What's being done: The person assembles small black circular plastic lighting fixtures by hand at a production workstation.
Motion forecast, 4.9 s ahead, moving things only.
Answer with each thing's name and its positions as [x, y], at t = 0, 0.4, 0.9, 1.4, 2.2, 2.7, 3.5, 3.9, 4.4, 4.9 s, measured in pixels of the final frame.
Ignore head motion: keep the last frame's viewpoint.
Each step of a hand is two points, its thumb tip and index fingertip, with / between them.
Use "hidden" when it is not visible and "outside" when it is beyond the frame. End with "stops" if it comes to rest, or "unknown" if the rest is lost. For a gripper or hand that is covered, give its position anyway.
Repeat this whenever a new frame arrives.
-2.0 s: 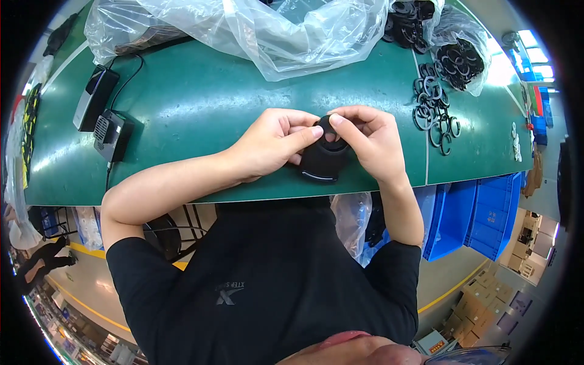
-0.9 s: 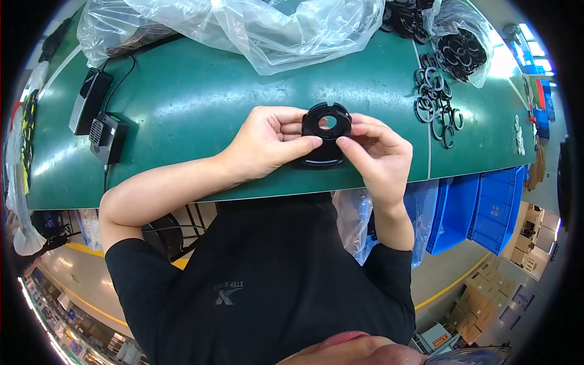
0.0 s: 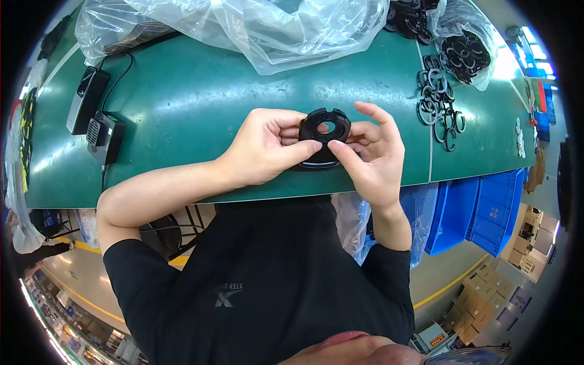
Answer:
black plastic fixture plate with ring assembly: [323, 142] [325, 144] [317, 161] [314, 174] [319, 170] [318, 172] [334, 156] [332, 152] [331, 165] [355, 199]
left hand: [317, 146]/[327, 131] [322, 149]/[329, 120] [320, 143]/[327, 127] [315, 140]/[321, 136] [316, 136]/[323, 133] [318, 138]/[323, 135] [324, 144]/[336, 127] [321, 139]/[332, 124] [322, 134]/[335, 143] [315, 141]/[327, 135]
right hand: [334, 143]/[356, 103] [349, 133]/[347, 118] [332, 149]/[339, 139] [326, 146]/[324, 140] [329, 139]/[325, 135] [328, 140]/[325, 137] [335, 140]/[339, 114] [333, 141]/[332, 119] [345, 135]/[339, 124] [370, 193]/[369, 171]

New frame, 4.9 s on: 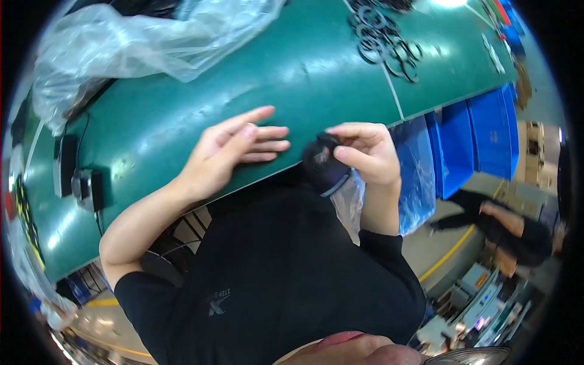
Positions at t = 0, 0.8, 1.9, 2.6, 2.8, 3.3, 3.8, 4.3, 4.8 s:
black plastic fixture plate with ring assembly: [325, 164] [372, 185] hidden hidden hidden hidden hidden hidden hidden
black plastic fixture plate with round hole: hidden hidden outside [188, 5] [236, 95] [257, 128] [271, 129] [268, 124] [268, 110]
black notched plastic disc: hidden hidden hidden hidden hidden hidden hidden outside [269, 90]
left hand: [252, 120]/[272, 111] [255, 129]/[268, 115] [278, 141]/[292, 134] [250, 104]/[273, 101] [209, 78]/[251, 79] [244, 105]/[255, 102] [248, 103]/[258, 107] [247, 99]/[260, 103] [248, 96]/[262, 82]
right hand: [339, 152]/[329, 131] [378, 180]/[374, 179] outside [219, 27]/outside [281, 118]/[240, 95] [301, 142]/[292, 107] outside outside [292, 89]/[288, 89]

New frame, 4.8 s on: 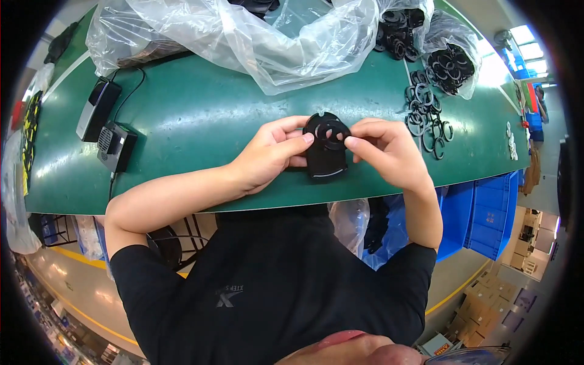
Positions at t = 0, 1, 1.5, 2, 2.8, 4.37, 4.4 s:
black plastic fixture plate with round hole: [325, 150] [316, 163] [319, 165] [322, 161] [321, 162] [320, 148] [320, 148]
black notched plastic disc: [331, 133] [315, 144] [319, 145] [322, 144] [322, 144] [320, 132] [320, 132]
black C-shaped plastic ring: hidden hidden hidden hidden [415, 94] [353, 130] [354, 130]
left hand: [315, 132]/[326, 123] [311, 144]/[318, 135] [315, 148]/[324, 139] [314, 145]/[322, 138] [312, 146]/[321, 139] [309, 130]/[318, 124] [309, 130]/[318, 124]
right hand: [351, 140]/[346, 138] [332, 146]/[329, 132] [332, 145]/[328, 134] [424, 92]/[430, 88] [417, 93]/[421, 94] [352, 143]/[364, 110] [353, 143]/[365, 110]

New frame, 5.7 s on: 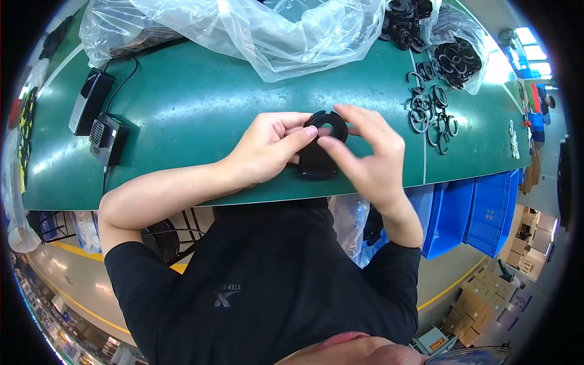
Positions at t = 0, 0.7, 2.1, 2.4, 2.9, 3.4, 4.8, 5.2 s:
black plastic fixture plate with round hole: [319, 150] [319, 158] [324, 149] [323, 146] [325, 152] [321, 150] [315, 172] [319, 169]
black notched plastic disc: [324, 130] [325, 140] [327, 132] [326, 129] [329, 139] [324, 135] [311, 154] [316, 152]
black C-shaped plastic ring: [328, 127] [329, 141] [328, 134] [327, 131] [330, 141] hidden hidden hidden
left hand: [317, 128]/[328, 123] [318, 133]/[327, 136] [317, 149]/[325, 128] [318, 147]/[327, 127] [318, 154]/[328, 134] [317, 153]/[326, 135] [316, 140]/[323, 135] [318, 138]/[326, 134]
right hand: [329, 138]/[339, 109] [327, 126]/[325, 123] [339, 146]/[348, 123] [342, 147]/[350, 131] [339, 156]/[351, 148] [334, 150]/[355, 120] [327, 146]/[323, 138] [330, 144]/[327, 137]

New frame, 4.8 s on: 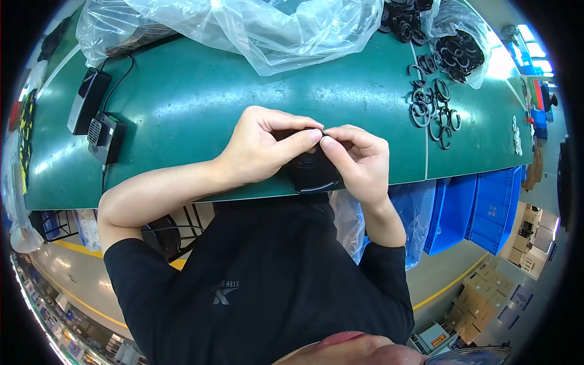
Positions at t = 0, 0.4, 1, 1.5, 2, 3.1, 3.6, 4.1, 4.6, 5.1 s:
black plastic fixture plate with round hole: [313, 167] [318, 165] [316, 169] [320, 164] [324, 171] [324, 136] [308, 135] [318, 143] [329, 156] [327, 159]
black notched plastic disc: [309, 149] [314, 147] [312, 151] [316, 148] [318, 153] [327, 119] [313, 129] [321, 129] [324, 140] [322, 142]
left hand: [314, 135]/[321, 129] [315, 133]/[324, 129] [312, 136]/[321, 134] [311, 141]/[316, 138] [315, 138]/[320, 140] [322, 130]/[329, 113] [314, 139]/[322, 119] [314, 136]/[323, 120] [318, 149]/[330, 133] [316, 134]/[325, 122]
right hand: [326, 141]/[321, 133] [329, 138]/[326, 132] [326, 140]/[321, 136] [326, 143]/[324, 137] [326, 140]/[318, 140] [340, 116]/[348, 104] [332, 125]/[340, 110] [336, 131]/[350, 117] [342, 137]/[343, 124] [337, 143]/[336, 137]

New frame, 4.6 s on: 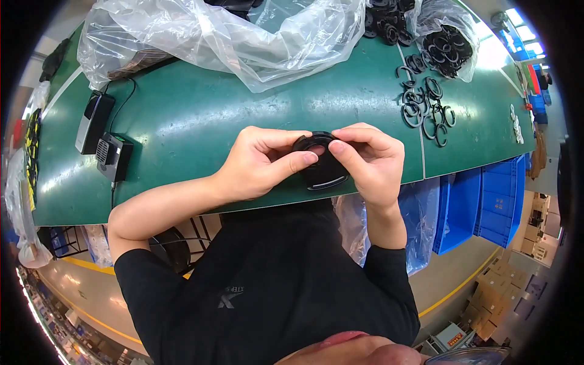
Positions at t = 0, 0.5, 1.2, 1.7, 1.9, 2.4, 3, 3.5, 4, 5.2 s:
black plastic fixture plate with round hole: [322, 163] [321, 166] [319, 177] [315, 184] [315, 181] [311, 184] [316, 181] [318, 181] [317, 184] [324, 152]
black notched plastic disc: [317, 149] [315, 151] [314, 163] [309, 169] [309, 167] [304, 169] [308, 166] [309, 168] [307, 171] [321, 135]
left hand: [311, 158]/[322, 142] [308, 143]/[316, 132] [306, 156]/[314, 151] [305, 157]/[313, 152] [306, 154]/[313, 149] [302, 153]/[310, 151] [306, 151]/[313, 148] [308, 154]/[314, 153] [306, 154]/[312, 154] [314, 155]/[324, 134]
right hand: [333, 144]/[333, 132] [330, 151]/[328, 145] [324, 157]/[320, 150] [320, 159]/[315, 155] [320, 157]/[315, 151] [315, 157]/[310, 155] [321, 154]/[314, 151] [320, 152]/[314, 153] [320, 154]/[312, 156] [332, 137]/[335, 116]

